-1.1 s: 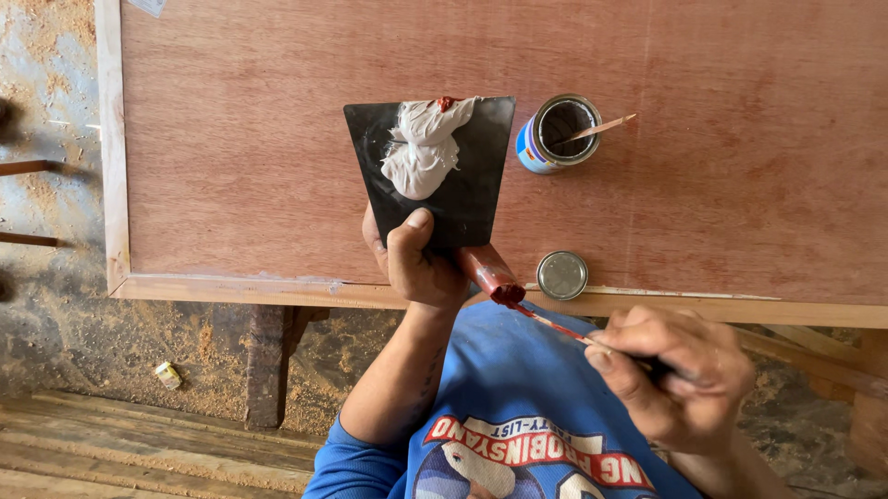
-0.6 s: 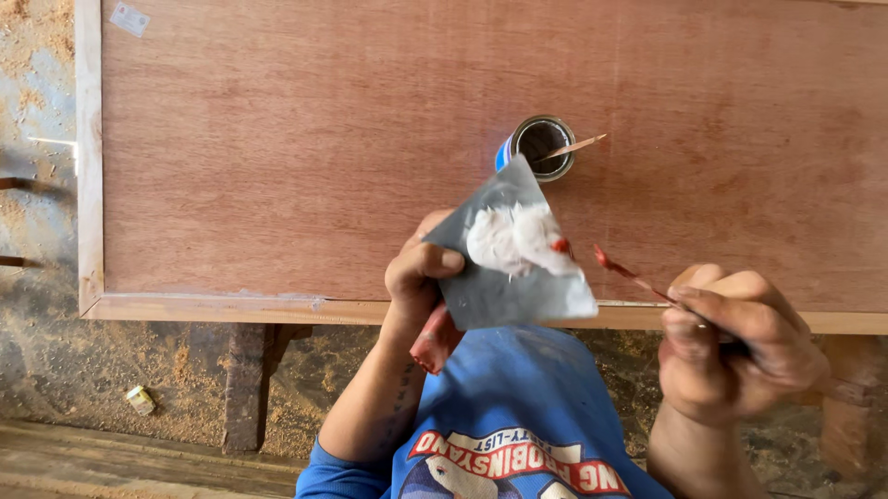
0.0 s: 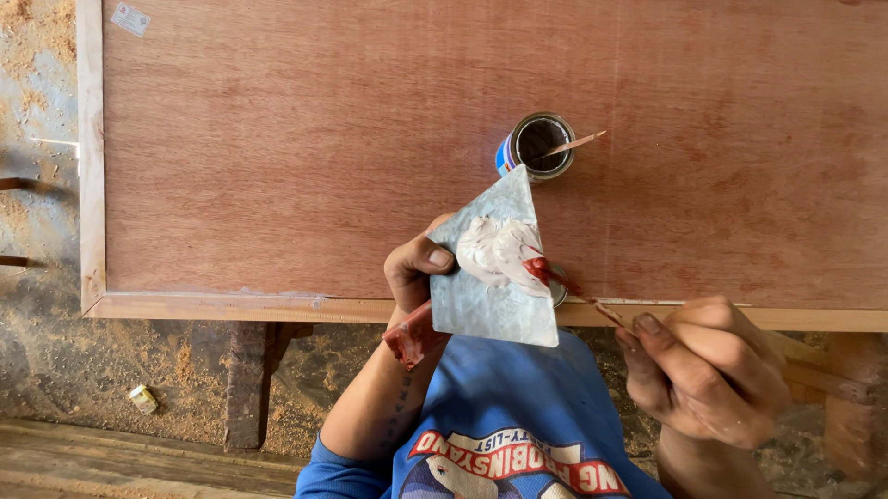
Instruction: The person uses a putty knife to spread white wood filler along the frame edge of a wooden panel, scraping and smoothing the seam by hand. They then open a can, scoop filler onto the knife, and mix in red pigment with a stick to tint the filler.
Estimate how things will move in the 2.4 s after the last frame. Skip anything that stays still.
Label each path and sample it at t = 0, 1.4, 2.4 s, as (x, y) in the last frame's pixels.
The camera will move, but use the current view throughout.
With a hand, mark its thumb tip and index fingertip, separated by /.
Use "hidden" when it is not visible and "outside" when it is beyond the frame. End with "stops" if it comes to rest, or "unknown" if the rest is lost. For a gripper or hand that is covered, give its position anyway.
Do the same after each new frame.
red pigment tube: (416, 334) (424, 325) (426, 318)
thin red-tipped mixing stick: (602, 309) (614, 292) (571, 282)
left hand: (433, 255)/(493, 223) (443, 248)/(495, 223) (448, 244)/(503, 213)
right hand: (626, 331)/(650, 326) (630, 317)/(630, 311) (591, 307)/(592, 311)

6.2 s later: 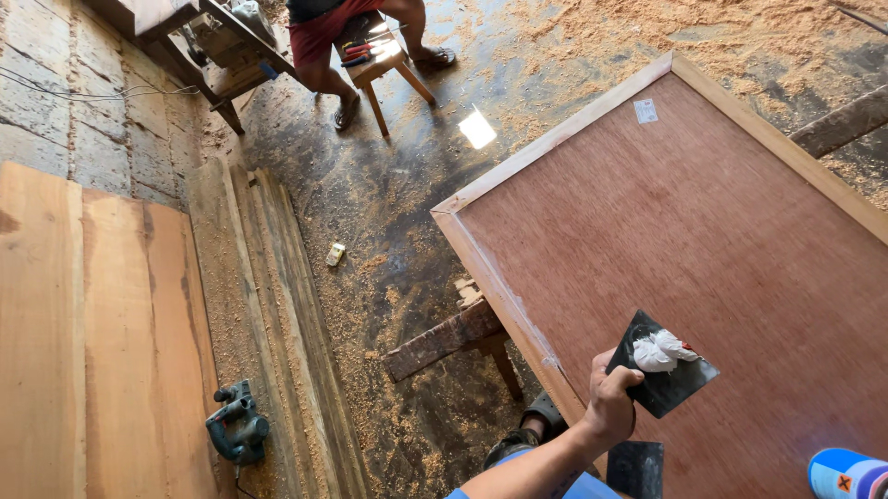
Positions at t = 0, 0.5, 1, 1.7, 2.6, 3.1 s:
wide metal putty knife with white filler: (659, 365) (663, 365) (671, 367) (635, 378) (624, 485) outside
small dark metal scraper: (634, 469) (634, 469) (634, 469) (662, 467) outside outside
left hand: (635, 374)/(655, 367) (640, 373)/(660, 367) (647, 374)/(669, 367) (599, 380)/(624, 371) (585, 479)/(612, 464) outside

